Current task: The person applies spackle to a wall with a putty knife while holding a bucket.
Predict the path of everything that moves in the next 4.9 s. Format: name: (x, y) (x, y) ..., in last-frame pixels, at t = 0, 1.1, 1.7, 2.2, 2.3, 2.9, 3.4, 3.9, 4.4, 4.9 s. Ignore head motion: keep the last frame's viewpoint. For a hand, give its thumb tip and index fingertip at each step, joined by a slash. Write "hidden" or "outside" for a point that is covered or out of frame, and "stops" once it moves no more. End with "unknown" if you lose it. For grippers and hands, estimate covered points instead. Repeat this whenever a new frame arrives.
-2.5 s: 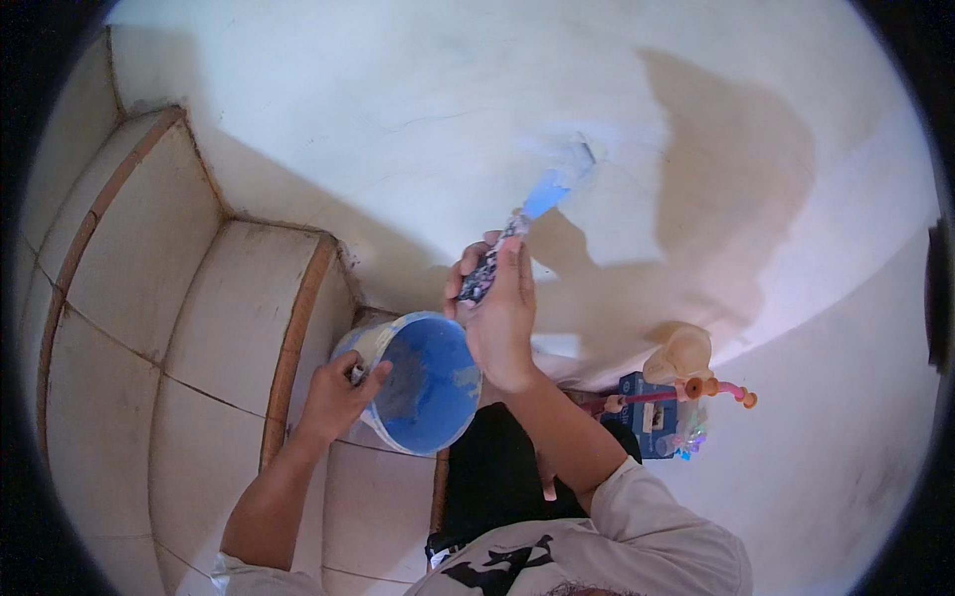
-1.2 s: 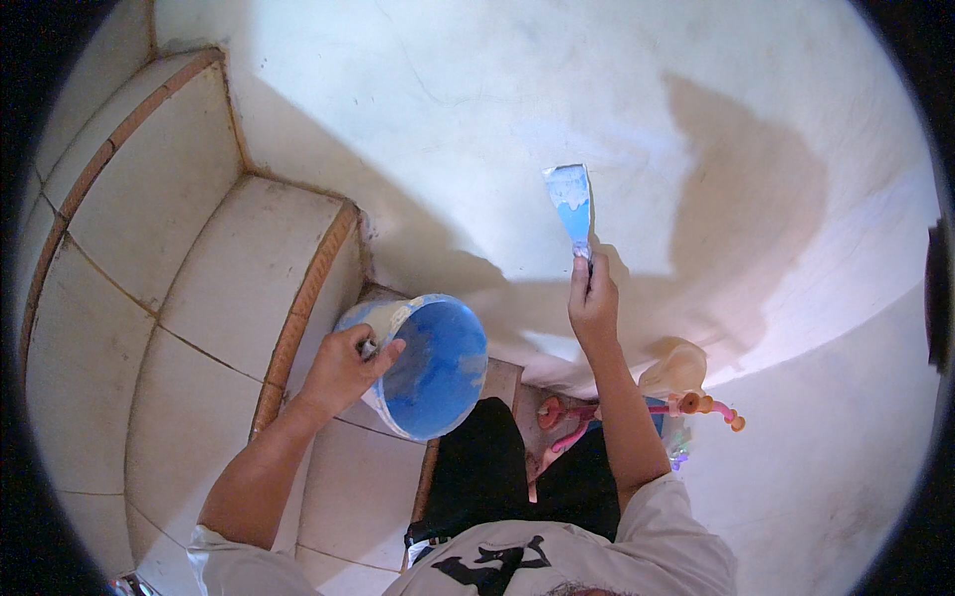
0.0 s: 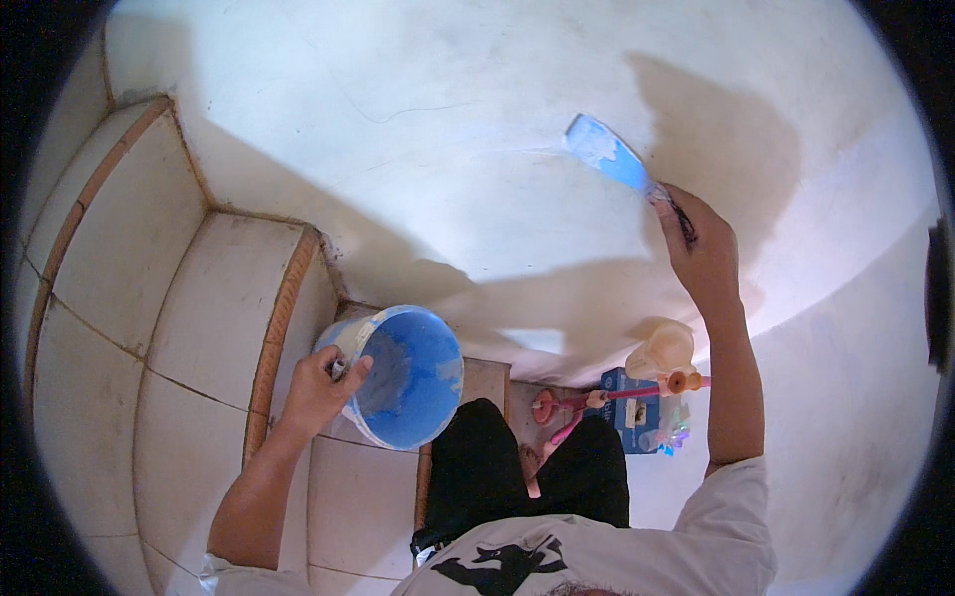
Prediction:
blue putty knife: (636, 177) (564, 179) (690, 170) (633, 170) (648, 187) (621, 199) (628, 234) (599, 169) (695, 182) (644, 187)
right hand: (663, 203)/(663, 190) (591, 201)/(601, 180) (718, 199)/(715, 179) (654, 195)/(662, 200) (667, 209)/(671, 216) (629, 237)/(636, 200) (639, 274)/(641, 241) (652, 215)/(619, 170) (728, 235)/(715, 192) (658, 230)/(659, 193)

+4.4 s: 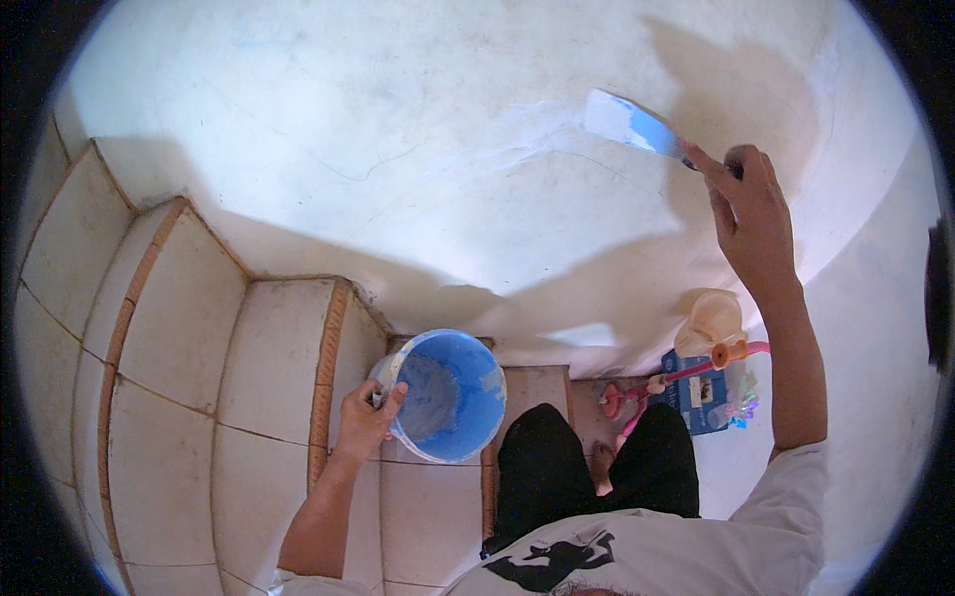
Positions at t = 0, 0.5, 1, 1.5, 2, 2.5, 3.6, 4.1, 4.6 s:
blue putty knife: (668, 143) (623, 164) (632, 178) (593, 213) (577, 167) (677, 142) (672, 201) (639, 199) (512, 354)
right hand: (721, 187)/(690, 146) (652, 203)/(638, 166) (653, 213)/(645, 182) (649, 247)/(614, 210) (645, 196)/(603, 161) (734, 190)/(696, 145) (685, 241)/(683, 208) (652, 241)/(649, 207) (555, 361)/(532, 344)

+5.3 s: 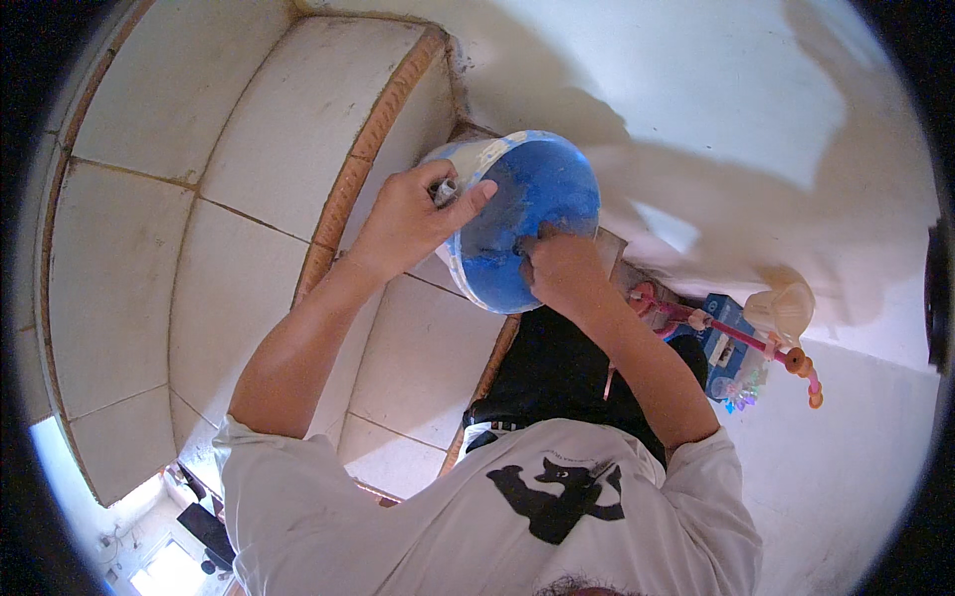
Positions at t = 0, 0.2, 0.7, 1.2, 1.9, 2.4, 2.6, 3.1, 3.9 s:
blue putty knife: (524, 246) (520, 241) (552, 245) (633, 221) (636, 40) (628, 35) (675, 48) (711, 59) (690, 85)
right hand: (532, 268)/(532, 251) (526, 259)/(530, 245) (582, 272)/(576, 247) (647, 263)/(655, 234) (660, 82)/(645, 73) (659, 74)/(648, 61) (699, 90)/(689, 83) (736, 99)/(718, 95) (720, 123)/(706, 112)

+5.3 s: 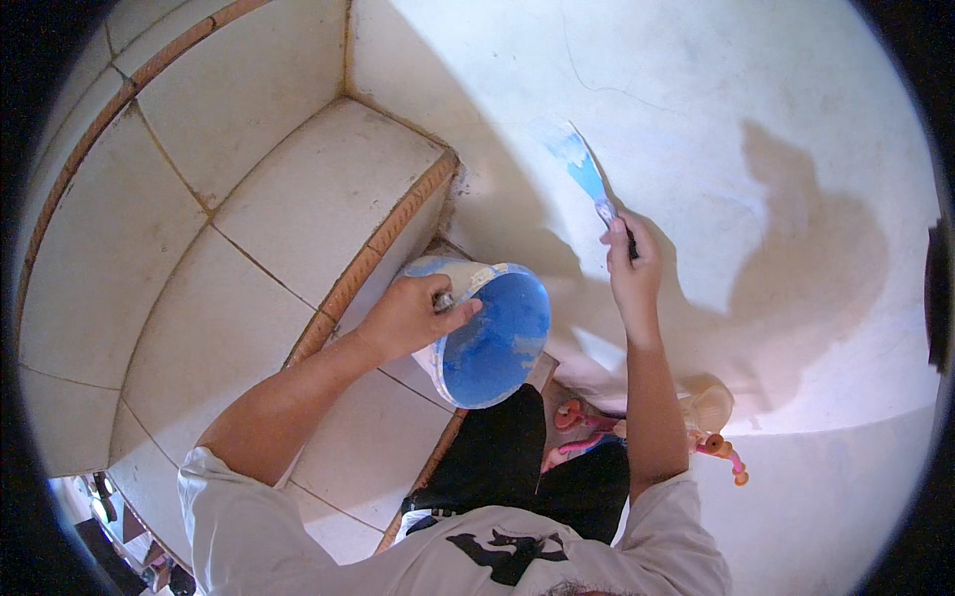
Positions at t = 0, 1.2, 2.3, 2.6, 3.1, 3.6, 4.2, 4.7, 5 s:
blue putty knife: (597, 192) (559, 177) (524, 177) (538, 174) (530, 173) (517, 153) (521, 159) (660, 188) (571, 179)
right hand: (614, 224)/(613, 213) (578, 205)/(578, 196) (546, 216)/(536, 176) (561, 214)/(551, 175) (561, 214)/(545, 171) (557, 191)/(530, 152) (563, 192)/(538, 158) (693, 244)/(675, 194) (613, 227)/(594, 183)

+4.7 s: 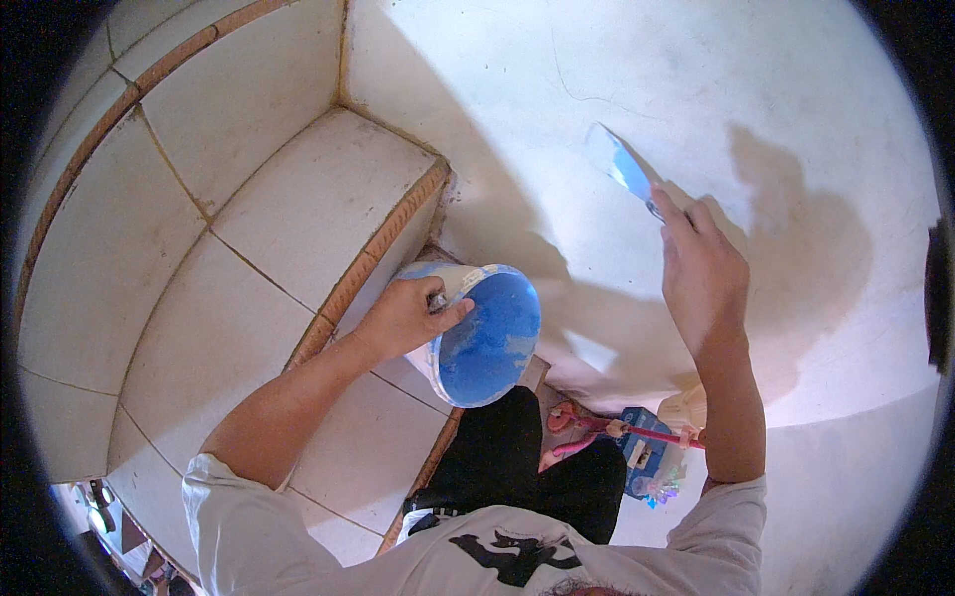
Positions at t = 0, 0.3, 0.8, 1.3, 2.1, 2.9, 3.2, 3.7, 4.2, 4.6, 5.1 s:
blue putty knife: (642, 189) (557, 183) (730, 241) (745, 252) (477, 353) (529, 352) (587, 271) (475, 134) (439, 118) (435, 110) (441, 102)
left hand: (470, 308)/(435, 316) (472, 303)/(435, 313) (466, 308)/(431, 315) (459, 306)/(429, 311) (464, 302)/(430, 311) (467, 306)/(430, 312) (474, 308)/(436, 314) (479, 306)/(447, 310) (482, 304)/(448, 308) stops
right hand: (675, 241)/(656, 194) (598, 228)/(579, 186) (753, 289)/(746, 246) (769, 300)/(761, 260) (484, 355)/(487, 354) (553, 384)/(558, 360) (603, 301)/(604, 280) (494, 129)/(499, 128) (449, 106)/(479, 109) (444, 85)/(469, 81) (452, 73)/(475, 65)

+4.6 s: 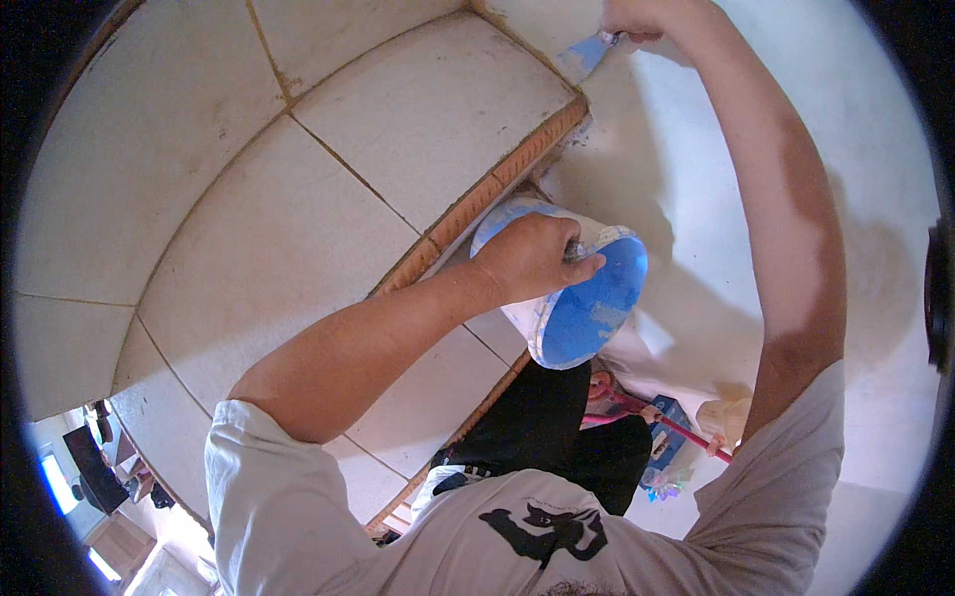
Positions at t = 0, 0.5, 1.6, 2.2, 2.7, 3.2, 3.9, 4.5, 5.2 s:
blue putty knife: (597, 46) (601, 41) (644, 98) (623, 117) (623, 128) (656, 145) (669, 145) (594, 86) (711, 193)
right hand: (614, 24)/(641, 30) (621, 15)/(647, 17) (671, 122)/(671, 115) (643, 141)/(645, 141) (645, 150)/(649, 147) (677, 181)/(680, 172) (686, 171)/(686, 166) (609, 107)/(616, 110) (722, 230)/(726, 223)

